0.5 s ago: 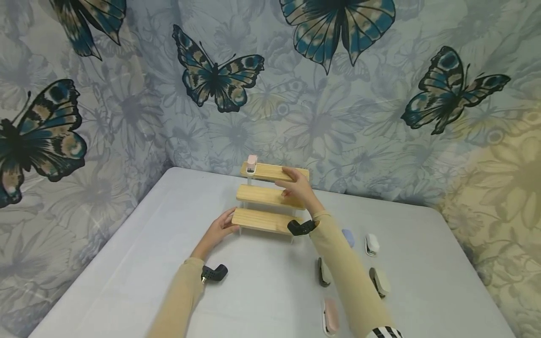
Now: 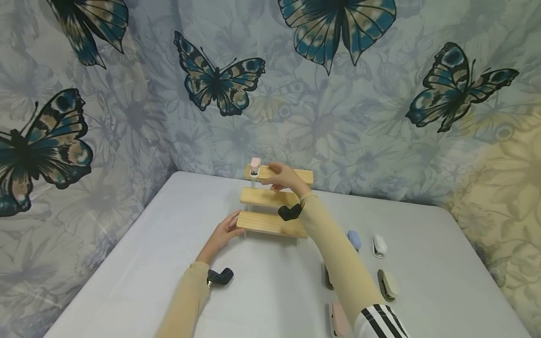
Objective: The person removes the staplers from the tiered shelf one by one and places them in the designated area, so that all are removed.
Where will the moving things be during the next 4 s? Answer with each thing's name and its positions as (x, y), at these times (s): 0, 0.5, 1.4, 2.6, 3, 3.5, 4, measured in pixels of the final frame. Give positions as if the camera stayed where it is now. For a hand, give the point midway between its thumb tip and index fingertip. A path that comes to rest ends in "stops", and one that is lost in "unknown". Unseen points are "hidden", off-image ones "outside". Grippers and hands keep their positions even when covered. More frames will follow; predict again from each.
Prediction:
pink stapler: (255, 166) (255, 166) (258, 165) (267, 192) (291, 220) (332, 243) (381, 273)
right hand: (272, 171) (268, 162) (263, 164) (275, 190) (299, 219) (341, 242) (391, 272)

